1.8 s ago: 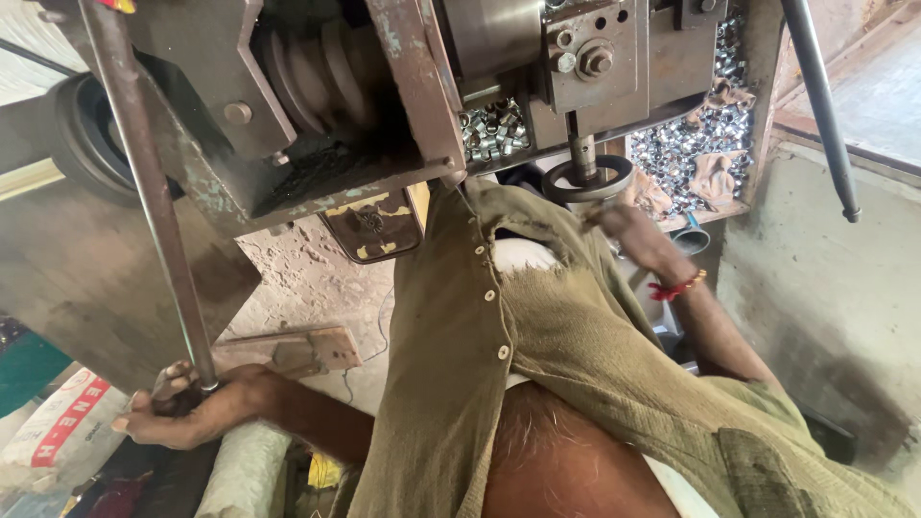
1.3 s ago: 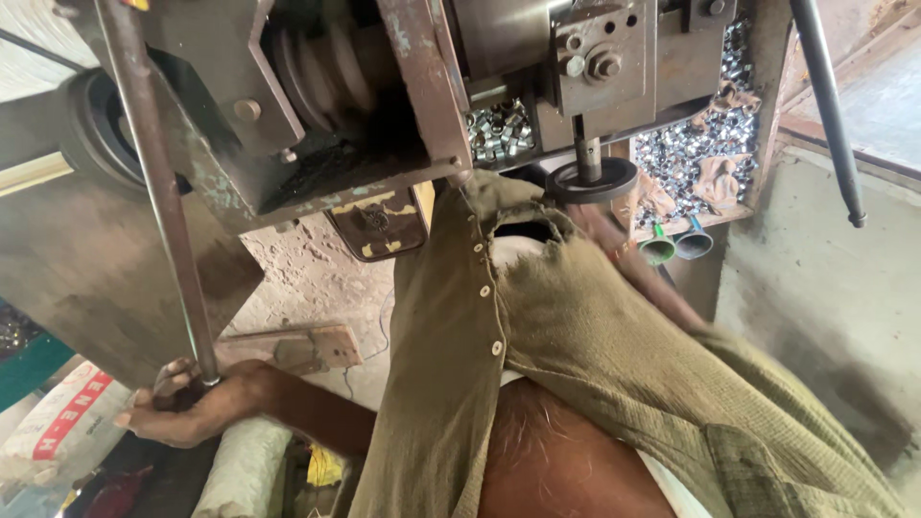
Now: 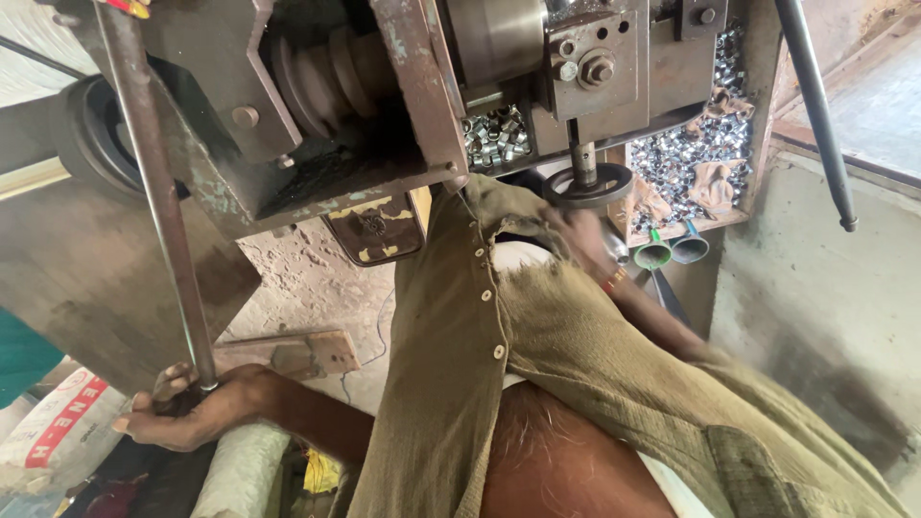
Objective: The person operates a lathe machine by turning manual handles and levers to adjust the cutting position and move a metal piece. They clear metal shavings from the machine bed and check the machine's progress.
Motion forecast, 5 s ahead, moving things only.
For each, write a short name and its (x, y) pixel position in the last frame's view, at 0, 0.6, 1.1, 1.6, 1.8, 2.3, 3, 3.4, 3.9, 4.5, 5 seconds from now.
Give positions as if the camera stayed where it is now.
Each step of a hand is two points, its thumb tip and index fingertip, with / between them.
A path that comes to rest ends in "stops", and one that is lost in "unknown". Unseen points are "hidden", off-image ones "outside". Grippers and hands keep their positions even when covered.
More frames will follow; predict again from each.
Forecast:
left hand: (123, 429)/(142, 391) (196, 370)/(144, 420) (125, 431)/(146, 392) (129, 432)/(142, 392) (139, 430)/(142, 391) (148, 427)/(150, 392) (127, 431)/(148, 391) (134, 429)/(140, 392) (129, 431)/(142, 393) (133, 435)/(144, 392) (171, 401)/(136, 413)
right hand: (553, 198)/(553, 203) (570, 193)/(562, 191) (606, 191)/(601, 189) (631, 176)/(598, 189) (645, 175)/(605, 202) (553, 191)/(551, 201) (577, 187)/(573, 188) (582, 193)/(582, 181) (640, 177)/(600, 184) (553, 197)/(555, 214) (550, 202)/(546, 205)

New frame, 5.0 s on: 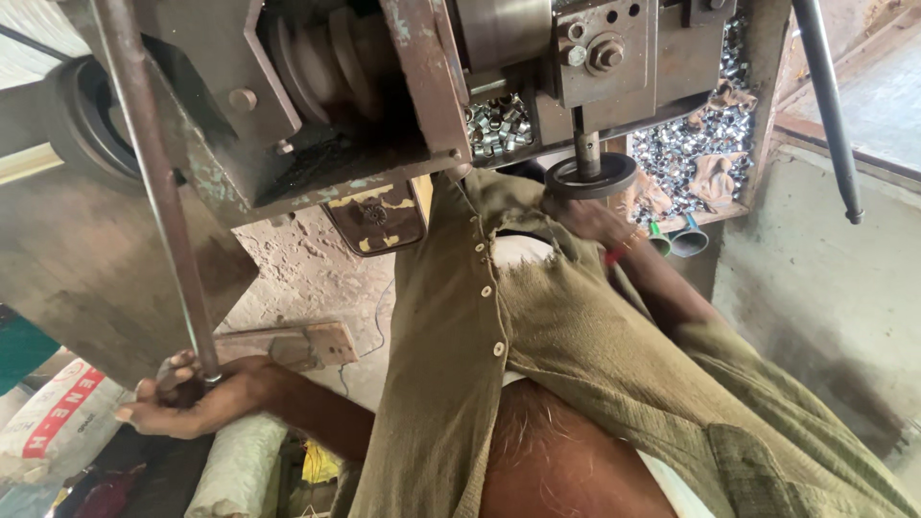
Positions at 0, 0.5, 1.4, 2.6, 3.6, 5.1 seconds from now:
left hand: (172, 390)/(137, 402) (140, 411)/(143, 388) (135, 423)/(145, 385) (120, 421)/(146, 383) (123, 421)/(143, 382) (132, 419)/(146, 382)
right hand: (556, 197)/(551, 199) (599, 206)/(586, 200) (660, 169)/(619, 199) (561, 207)/(560, 208) (657, 169)/(611, 188) (566, 197)/(566, 184)

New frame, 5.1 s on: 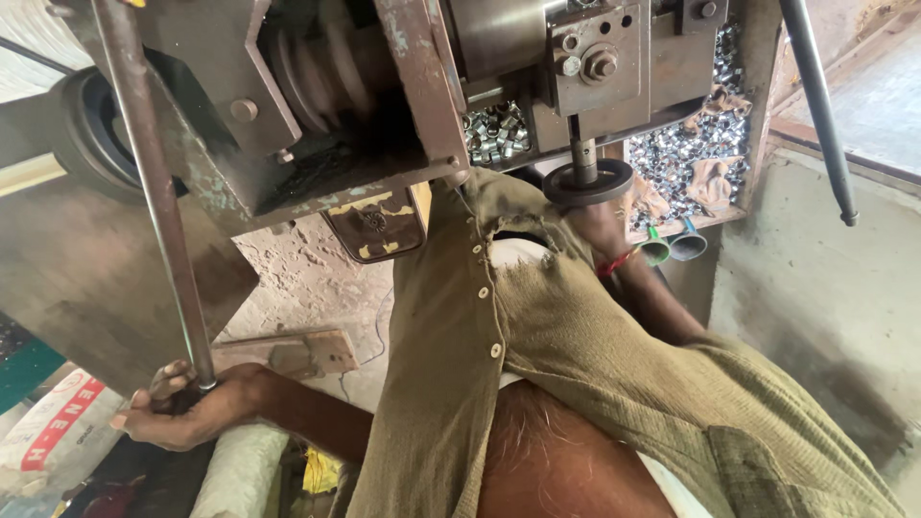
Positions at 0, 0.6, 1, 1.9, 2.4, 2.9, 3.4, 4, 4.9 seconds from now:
left hand: (128, 425)/(143, 388) (126, 428)/(145, 390) (154, 415)/(141, 390) (139, 418)/(135, 389) (138, 420)/(139, 387) (127, 425)/(150, 388) (147, 411)/(137, 388) (132, 422)/(152, 382) (136, 422)/(147, 382)
right hand: (563, 200)/(563, 187) (659, 170)/(616, 200) (548, 204)/(552, 201) (592, 208)/(588, 201) (632, 179)/(599, 193) (636, 179)/(607, 210) (602, 207)/(592, 215) (577, 208)/(569, 208) (656, 172)/(613, 200)

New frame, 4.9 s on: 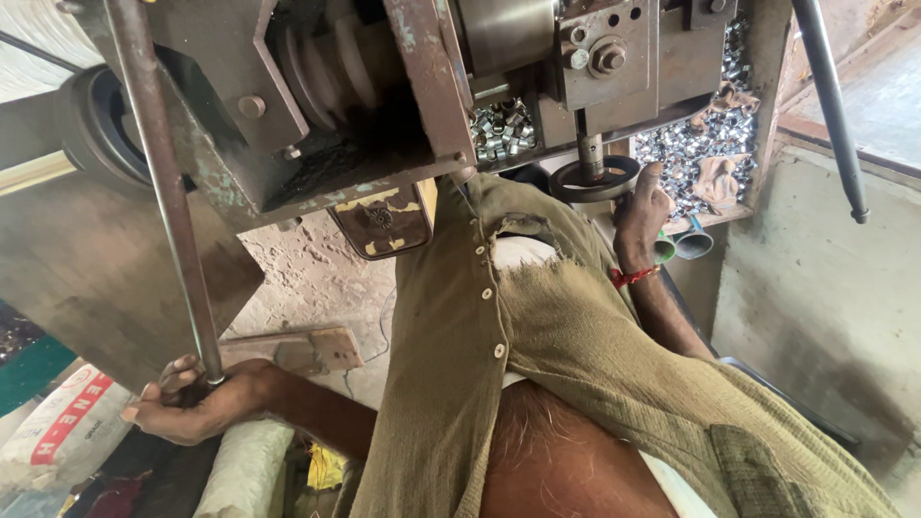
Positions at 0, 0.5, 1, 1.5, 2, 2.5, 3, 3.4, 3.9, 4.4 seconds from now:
left hand: (142, 418)/(153, 379) (159, 412)/(131, 395) (157, 419)/(138, 395) (137, 423)/(156, 382) (144, 418)/(155, 382) (162, 409)/(141, 388) (195, 377)/(146, 412) (140, 418)/(159, 378) stops
right hand: (661, 170)/(618, 198) (615, 184)/(605, 186) (579, 181)/(574, 185) (560, 200)/(561, 199) (660, 172)/(621, 205) (558, 199)/(561, 205) (570, 193)/(572, 195) (576, 204)/(571, 203) (612, 182)/(594, 204) (663, 169)/(628, 208)

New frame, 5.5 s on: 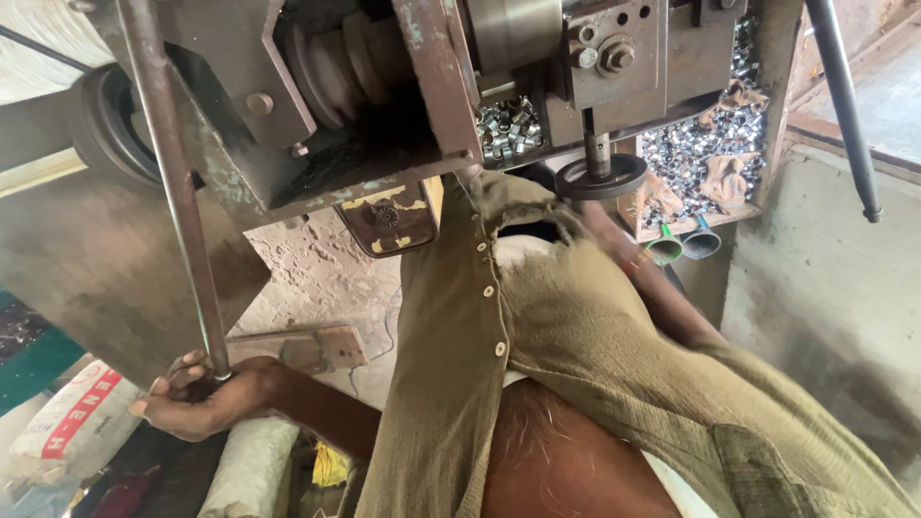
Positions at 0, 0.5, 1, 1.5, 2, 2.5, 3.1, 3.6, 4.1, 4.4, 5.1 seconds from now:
left hand: (145, 412)/(168, 376) (164, 409)/(154, 382) (173, 401)/(142, 395) (176, 398)/(145, 392) (202, 379)/(162, 404) (151, 414)/(147, 387) (175, 402)/(154, 392) (184, 394)/(142, 401) (193, 400)/(158, 405) (159, 412)/(160, 382) (158, 415)/(166, 377)
right hand: (566, 204)/(566, 208) (600, 192)/(587, 205) (670, 163)/(623, 192) (580, 179)/(580, 186) (593, 180)/(589, 182) (584, 185)/(585, 182) (663, 169)/(619, 173) (569, 186)/(572, 194) (588, 181)/(583, 184) (572, 205)/(573, 202) (652, 172)/(611, 186)

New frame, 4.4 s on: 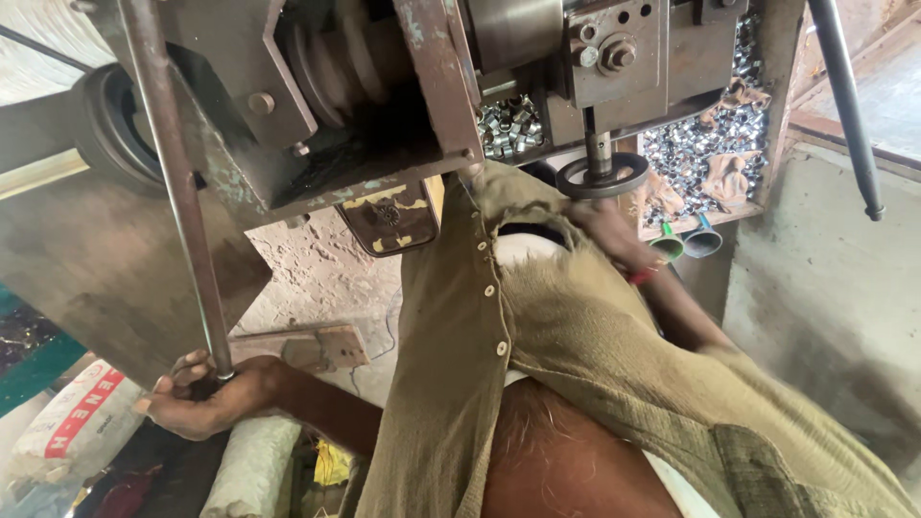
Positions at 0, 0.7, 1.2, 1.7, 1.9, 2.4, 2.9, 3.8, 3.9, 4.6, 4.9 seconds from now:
left hand: (159, 410)/(160, 380) (158, 412)/(167, 375) (172, 402)/(150, 388) (170, 384)/(140, 380) (201, 368)/(163, 400) (152, 410)/(161, 376) (168, 400)/(170, 375) (184, 388)/(142, 400) (184, 393)/(141, 396) (149, 412)/(177, 376) (175, 395)/(160, 391)
right hand: (573, 204)/(574, 202) (654, 171)/(613, 186) (643, 178)/(610, 203) (596, 208)/(585, 211) (593, 186)/(579, 179) (606, 186)/(604, 177) (652, 173)/(614, 178) (612, 172)/(602, 179) (622, 186)/(608, 198) (606, 202)/(596, 215) (570, 201)/(568, 200)

